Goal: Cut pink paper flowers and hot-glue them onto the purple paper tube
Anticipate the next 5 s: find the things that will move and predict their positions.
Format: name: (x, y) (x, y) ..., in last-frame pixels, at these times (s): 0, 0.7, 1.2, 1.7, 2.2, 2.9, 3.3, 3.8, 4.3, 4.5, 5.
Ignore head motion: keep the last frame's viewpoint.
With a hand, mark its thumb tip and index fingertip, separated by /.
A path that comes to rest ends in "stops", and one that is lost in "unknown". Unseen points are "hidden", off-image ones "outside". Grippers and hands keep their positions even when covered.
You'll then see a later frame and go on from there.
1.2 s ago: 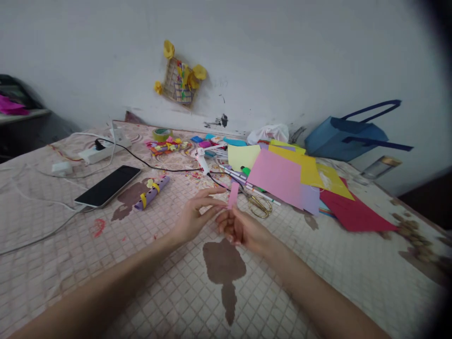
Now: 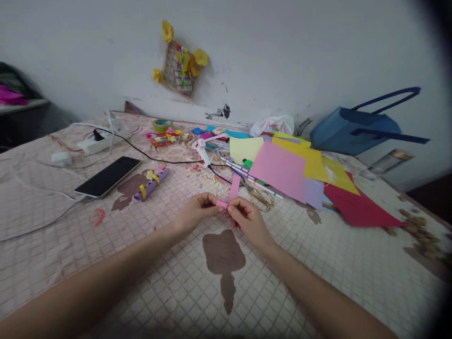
left hand: (224, 209)/(220, 206) (226, 212)/(221, 201) (226, 215)/(222, 202) (228, 215)/(224, 208) (229, 214)/(222, 219) (229, 216)/(223, 222) (229, 216)/(221, 223) (226, 203)/(227, 217) (227, 206)/(222, 216) (230, 217)/(220, 222) (227, 213)/(230, 202)

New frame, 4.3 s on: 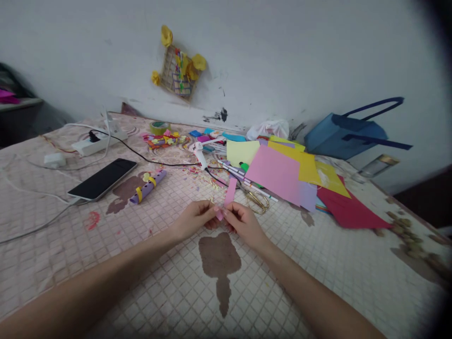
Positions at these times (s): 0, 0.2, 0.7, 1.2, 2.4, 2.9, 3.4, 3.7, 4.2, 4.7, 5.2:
gold-handled scissors: (254, 198) (254, 198) (254, 198) (252, 195) (236, 202) (228, 215) (223, 218) stops
small folded pink paper piece: (220, 214) (218, 214) (223, 211) (220, 212) (221, 212) (209, 197) (206, 192) (204, 192) (204, 192) (207, 195) (210, 197)
left hand: (224, 209)/(219, 219) (226, 219)/(217, 224) (223, 216)/(227, 205) (220, 208)/(217, 211) (222, 209)/(217, 216) (209, 197)/(208, 199) (205, 193)/(205, 193) (204, 192)/(203, 192) (204, 192)/(203, 191) (210, 196)/(208, 196) (214, 201)/(211, 200)
right hand: (224, 211)/(226, 219) (222, 212)/(225, 221) (225, 210)/(227, 218) (252, 199)/(256, 197) (223, 213)/(228, 212) (233, 206)/(220, 226) (231, 208)/(218, 236) (229, 210)/(216, 239) (229, 209)/(217, 238) (231, 207)/(218, 236) (229, 209)/(217, 235)

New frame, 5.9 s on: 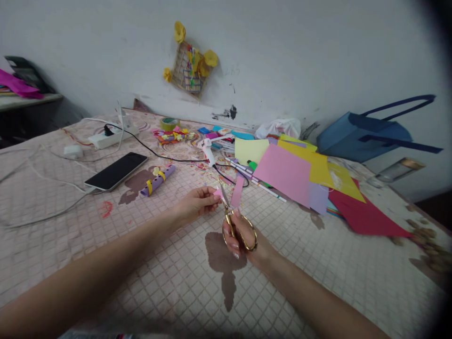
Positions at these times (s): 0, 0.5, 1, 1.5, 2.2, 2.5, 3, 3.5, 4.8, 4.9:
gold-handled scissors: (232, 216) (231, 217) (251, 194) (254, 195) (261, 200) stops
left hand: (223, 199)/(218, 198) (222, 198)/(218, 198) (216, 196)/(211, 196) (215, 193)/(220, 192) (224, 211)/(227, 206) (226, 214)/(230, 215) (229, 215)/(229, 214) stops
right hand: (234, 211)/(226, 233) (233, 213)/(227, 237) (252, 199)/(258, 205) (253, 197)/(255, 199) (233, 207)/(236, 216) stops

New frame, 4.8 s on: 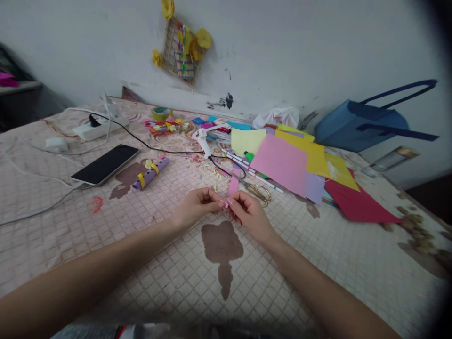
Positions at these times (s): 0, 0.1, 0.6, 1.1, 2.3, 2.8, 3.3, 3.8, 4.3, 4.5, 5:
small pink paper piece: (224, 202) (224, 202) (224, 203) (225, 204) (224, 205) (222, 204) (224, 204) (223, 203) (222, 209) (221, 209) (220, 211)
left hand: (227, 206)/(222, 205) (226, 205)/(221, 206) (226, 205)/(221, 208) (226, 205)/(221, 208) (226, 207)/(220, 203) (230, 209)/(223, 212) (228, 205)/(224, 211) (224, 201)/(219, 209) (205, 186)/(205, 186) (209, 190)/(206, 187) (208, 190)/(206, 190)
right hand: (228, 200)/(230, 208) (228, 200)/(230, 208) (230, 196)/(229, 208) (229, 199)/(229, 209) (225, 204)/(228, 212) (227, 203)/(230, 210) (227, 202)/(231, 211) (226, 201)/(226, 211) (223, 209)/(222, 210) (223, 208)/(221, 210) (224, 210)/(221, 214)

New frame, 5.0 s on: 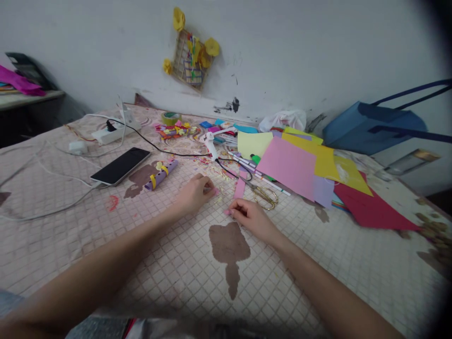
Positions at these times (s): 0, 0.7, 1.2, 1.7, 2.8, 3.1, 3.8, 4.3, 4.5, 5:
small folded pink paper piece: (215, 191) (229, 199) stops
left hand: (215, 191)/(213, 191) (231, 204)/(227, 202) (233, 208)/(231, 204) (234, 203)/(230, 204) (234, 203)/(228, 204) (233, 203)/(226, 201) (234, 203)/(225, 198) (234, 205)/(226, 197) (234, 205)/(230, 205) (232, 202)/(228, 207)
right hand: (231, 211)/(228, 215) (235, 211)/(229, 205) (235, 205)/(235, 204) (236, 201)/(236, 205) (236, 201)/(237, 206) (236, 201)/(238, 207) (241, 197)/(238, 206) (234, 203)/(236, 209) (234, 202)/(237, 209) (233, 201)/(233, 210)

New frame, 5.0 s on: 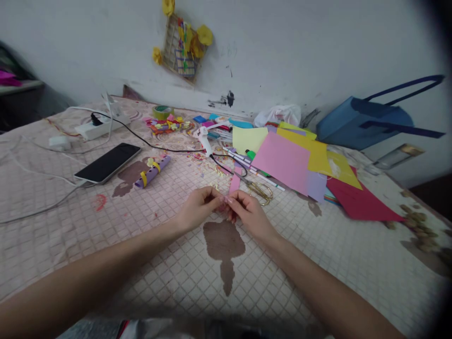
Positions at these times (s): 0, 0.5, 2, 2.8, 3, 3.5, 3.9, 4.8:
gold-handled scissors: (258, 190) (258, 190) (253, 187) (250, 181) (246, 187) (247, 188) (245, 189) (244, 191)
left hand: (226, 199)/(222, 204) (228, 205)/(222, 209) (224, 196)/(218, 199) (226, 196)/(220, 201) (230, 202)/(224, 207) (209, 197)/(210, 205) (228, 202)/(224, 207) (223, 192)/(220, 198)
right hand: (227, 198)/(227, 207) (228, 199)/(231, 208) (253, 186)/(256, 187) (241, 189)/(243, 188) (231, 200)/(236, 198) (233, 199)/(237, 196) (231, 201)/(236, 198) (236, 193)/(236, 204)

